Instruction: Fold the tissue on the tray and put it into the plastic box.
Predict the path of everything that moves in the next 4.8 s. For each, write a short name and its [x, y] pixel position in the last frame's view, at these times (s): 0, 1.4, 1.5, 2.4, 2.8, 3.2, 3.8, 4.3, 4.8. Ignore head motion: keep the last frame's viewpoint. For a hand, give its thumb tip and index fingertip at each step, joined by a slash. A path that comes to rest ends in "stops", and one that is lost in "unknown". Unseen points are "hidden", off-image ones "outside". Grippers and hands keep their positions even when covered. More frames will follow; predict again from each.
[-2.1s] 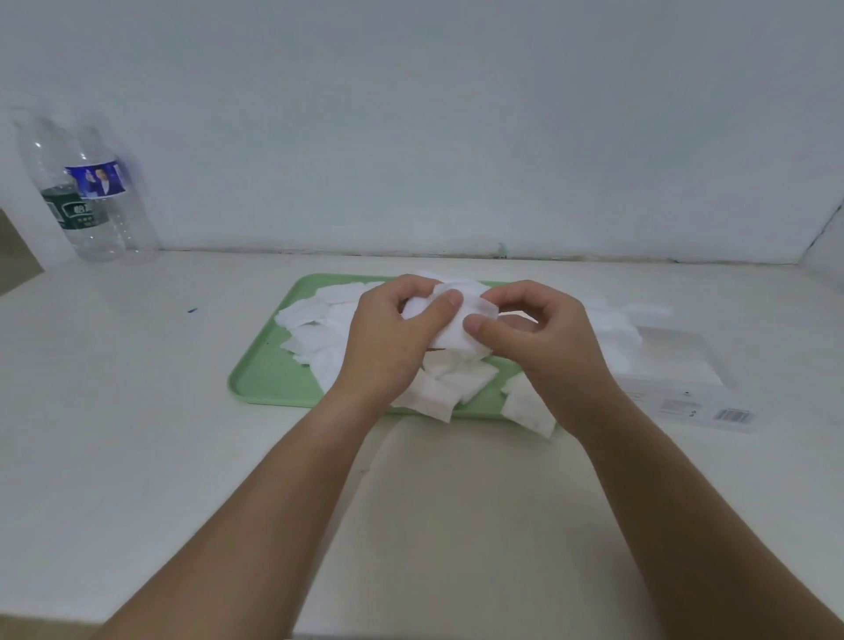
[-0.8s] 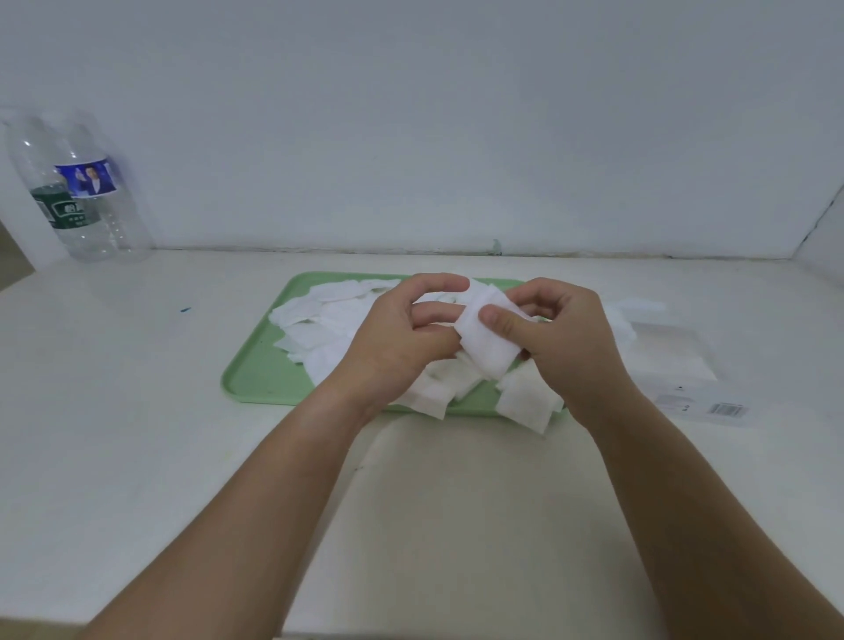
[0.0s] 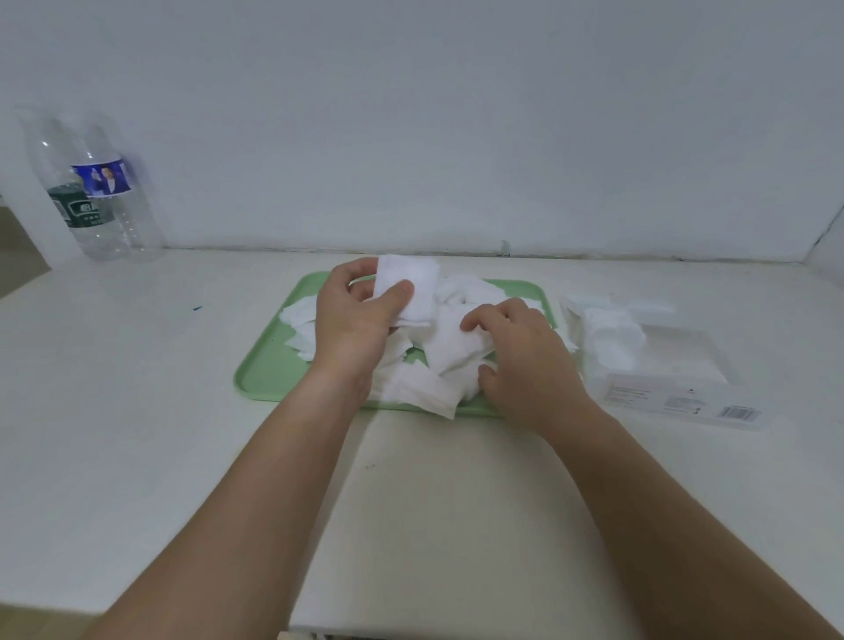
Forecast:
white folded tissue stack: [406, 289] [470, 312] [469, 313] [492, 313] [551, 323] [683, 302] [622, 341] [622, 334] [622, 327]
white folded tissue stack: hidden hidden hidden hidden hidden hidden hidden [554, 394] [528, 398]
left hand: [407, 285]/[383, 267] [447, 314]/[445, 288] [446, 309]/[448, 287] [480, 332]/[479, 278] [517, 327]/[505, 281] [612, 355]/[619, 341] [611, 360]/[617, 373] [549, 329]/[567, 330] [482, 323]/[496, 321]
right hand: [490, 367]/[467, 330] [488, 313]/[477, 296] [487, 313]/[478, 298] [497, 322]/[503, 246] [538, 317]/[537, 298] [684, 297]/[676, 277] [619, 354]/[623, 337] [618, 315]/[603, 317] [524, 389]/[534, 370]

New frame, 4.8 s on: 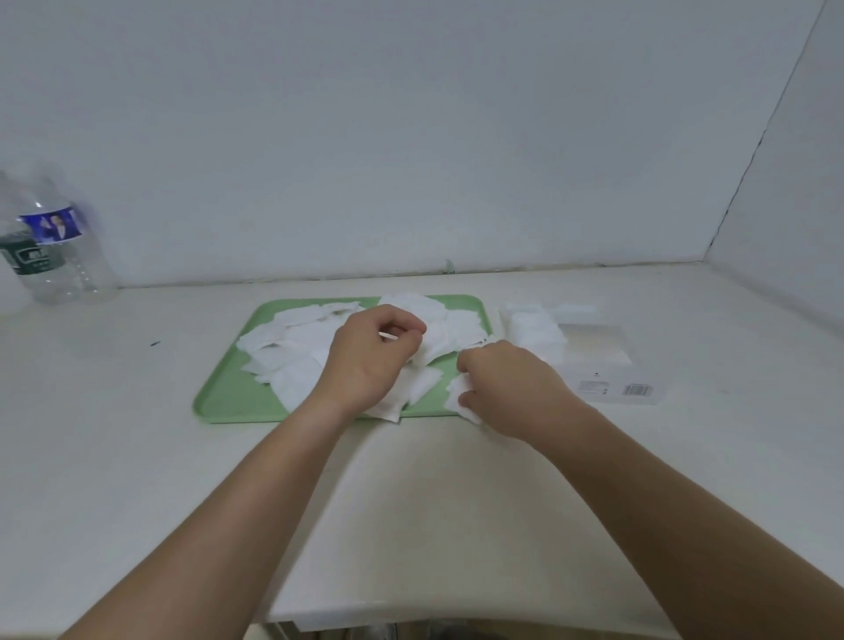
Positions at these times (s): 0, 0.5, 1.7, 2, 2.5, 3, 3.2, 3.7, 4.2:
white folded tissue stack: [463, 396] [450, 345] [390, 310] [413, 327] [417, 340] [404, 326] [373, 310] stops
white tissue square: hidden hidden hidden hidden hidden hidden [456, 377] [444, 384] [435, 385]
left hand: [415, 334]/[427, 331] [449, 357]/[446, 337] [390, 316]/[397, 314] [404, 338]/[407, 328] [396, 327]/[413, 327] [400, 327]/[404, 325] [368, 311]/[374, 310] stops
right hand: [460, 389]/[468, 372] [453, 329]/[455, 308] [464, 339]/[464, 331] [441, 336]/[434, 313] [431, 333]/[432, 327] [462, 317]/[455, 328] [469, 363]/[457, 343] [444, 389]/[450, 356] [446, 376]/[429, 351]

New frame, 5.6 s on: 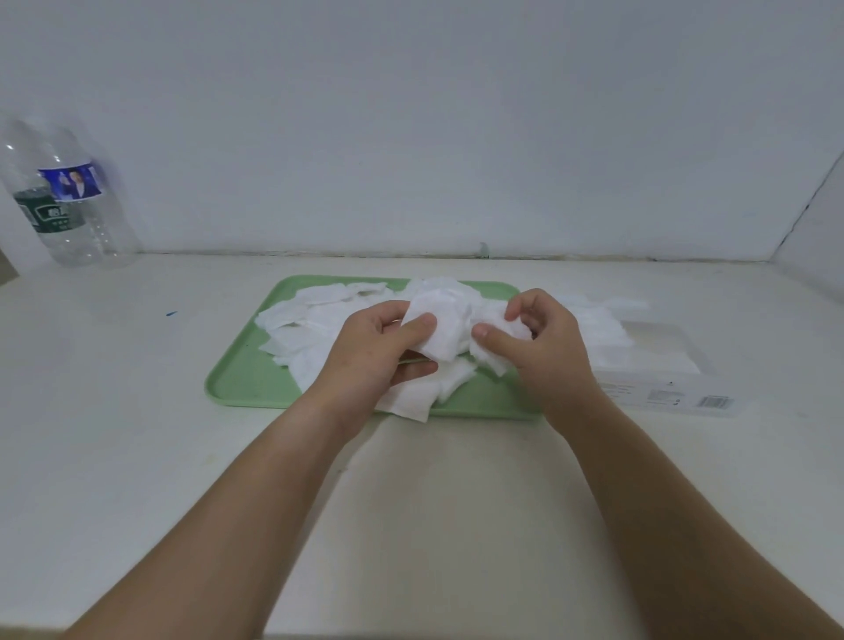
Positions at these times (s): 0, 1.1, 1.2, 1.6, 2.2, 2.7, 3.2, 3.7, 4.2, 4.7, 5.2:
white folded tissue stack: [438, 325] [461, 343] [464, 343] [453, 339] [385, 296] [396, 307] [446, 336] [448, 349] [472, 329] [672, 284] [653, 332]
white tissue square: [410, 399] [410, 399] [410, 399] [410, 399] [398, 396] [450, 327] hidden hidden hidden hidden hidden
left hand: [431, 317]/[441, 317] [453, 339]/[459, 321] [454, 339]/[464, 322] [447, 320]/[447, 326] [375, 290]/[378, 288] [386, 297]/[381, 289] [430, 325]/[425, 314] [452, 324]/[452, 327] [484, 366]/[465, 300] [596, 330]/[585, 305] [607, 368]/[599, 301]
right hand: [472, 329]/[501, 322] [475, 319]/[475, 311] [475, 318]/[480, 310] [483, 301]/[490, 317] [403, 429]/[405, 388] [472, 326]/[459, 320] [466, 334]/[477, 316] [459, 332]/[479, 318] [470, 347]/[476, 321] [677, 290]/[670, 268] [667, 341]/[660, 313]

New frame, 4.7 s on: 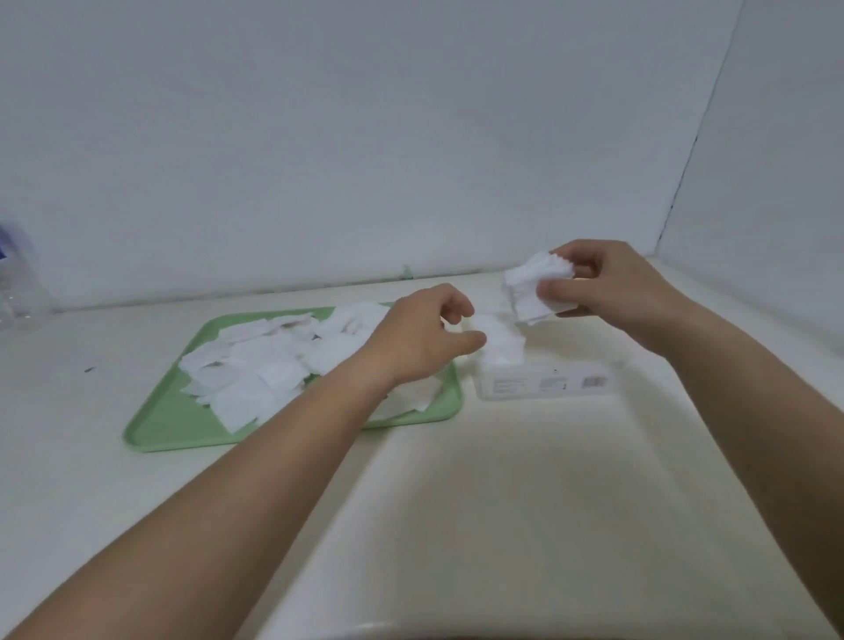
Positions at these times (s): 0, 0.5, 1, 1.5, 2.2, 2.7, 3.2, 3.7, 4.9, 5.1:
white folded tissue stack: [538, 286] [530, 328] [517, 342] [517, 340] [500, 338] stops
white folded tissue stack: hidden hidden hidden hidden hidden [406, 393] [391, 394] [374, 332] [339, 346] [350, 347]
left hand: [482, 333]/[473, 312] [509, 365]/[501, 306] [496, 361]/[497, 316] [502, 363]/[496, 314] [499, 348]/[490, 311] [365, 337]/[373, 338] [356, 324]/[364, 324] [378, 358]/[367, 326] [328, 346]/[335, 322] [328, 349]/[347, 322]
right hand: [540, 291]/[536, 273] [542, 334]/[534, 312] [542, 343]/[517, 337] [548, 349]/[539, 328] [516, 353]/[507, 353] [429, 358]/[406, 362] [405, 382]/[400, 349] [371, 323]/[379, 319] [367, 341]/[361, 347] [370, 335]/[364, 351]

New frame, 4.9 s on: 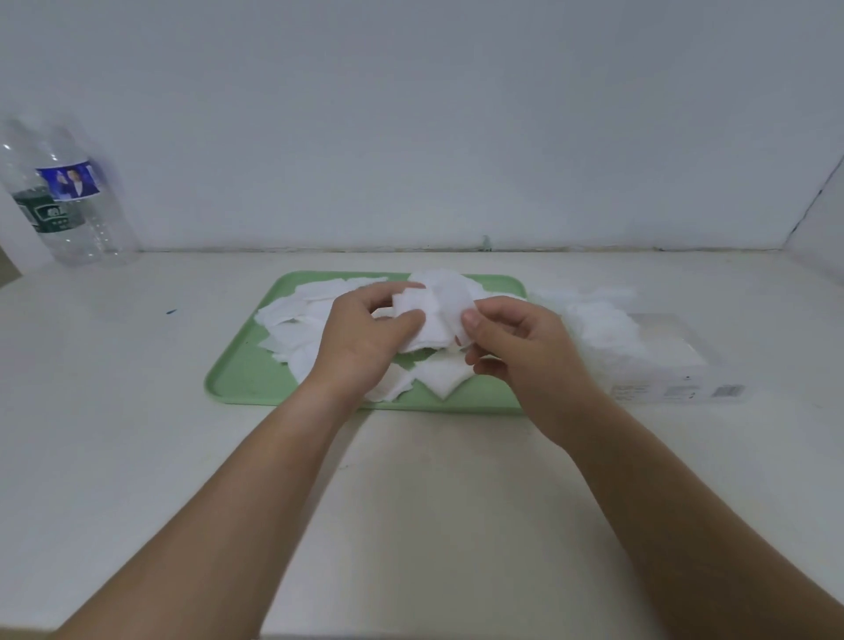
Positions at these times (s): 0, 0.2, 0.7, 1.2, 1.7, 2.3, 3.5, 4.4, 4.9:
white folded tissue stack: [430, 318] [446, 321] [451, 322] [443, 335] [446, 338] [461, 335] [453, 329] [448, 332] [459, 329]
left hand: [416, 317]/[428, 291] [418, 320]/[446, 293] [440, 298]/[444, 306] [446, 302]/[452, 312] [445, 304]/[450, 321] [460, 325]/[458, 319] [459, 319]/[451, 320] [445, 291]/[434, 315] [459, 326]/[440, 304]

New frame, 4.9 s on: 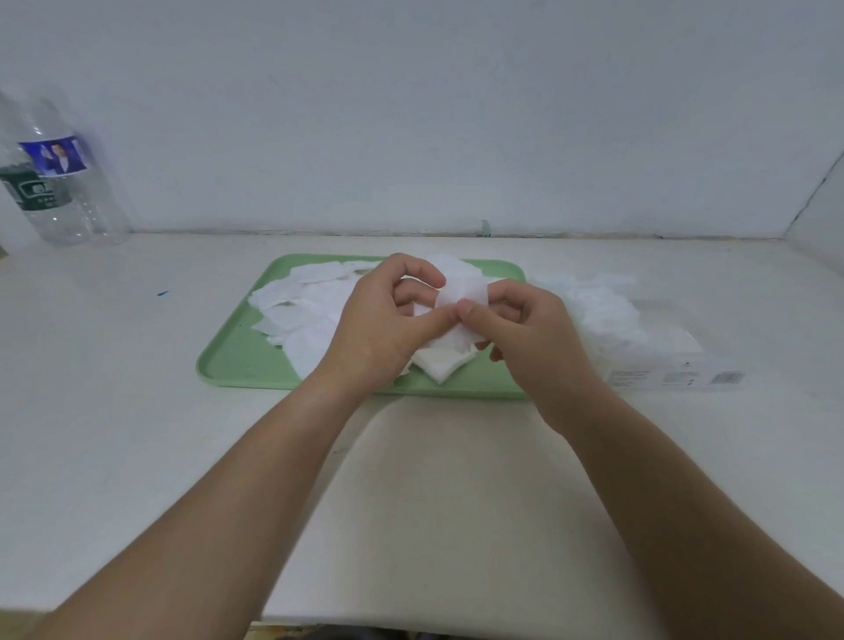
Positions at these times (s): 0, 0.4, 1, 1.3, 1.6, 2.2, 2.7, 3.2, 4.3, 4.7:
white folded tissue stack: [458, 313] [454, 301] [467, 308] [469, 309] [463, 314] [327, 276] [315, 281] [350, 298] [334, 286] [325, 287]
white tissue square: hidden hidden hidden hidden hidden [362, 364] [360, 364] [414, 292] hidden hidden
left hand: [458, 309]/[438, 287] [459, 320]/[454, 256] [473, 326]/[454, 252] [461, 320]/[451, 258] [454, 293]/[446, 273] [335, 273]/[317, 240] [322, 278]/[304, 250] [351, 286]/[340, 263] [329, 277]/[318, 252] [318, 278]/[309, 257]
right hand: [462, 303]/[465, 311] [498, 276]/[488, 284] [480, 298]/[472, 308] [478, 301]/[473, 307] [471, 300]/[497, 283] [372, 345]/[379, 344] [380, 364]/[385, 358] [432, 290]/[425, 281] [397, 322]/[399, 330] [349, 367]/[370, 358]

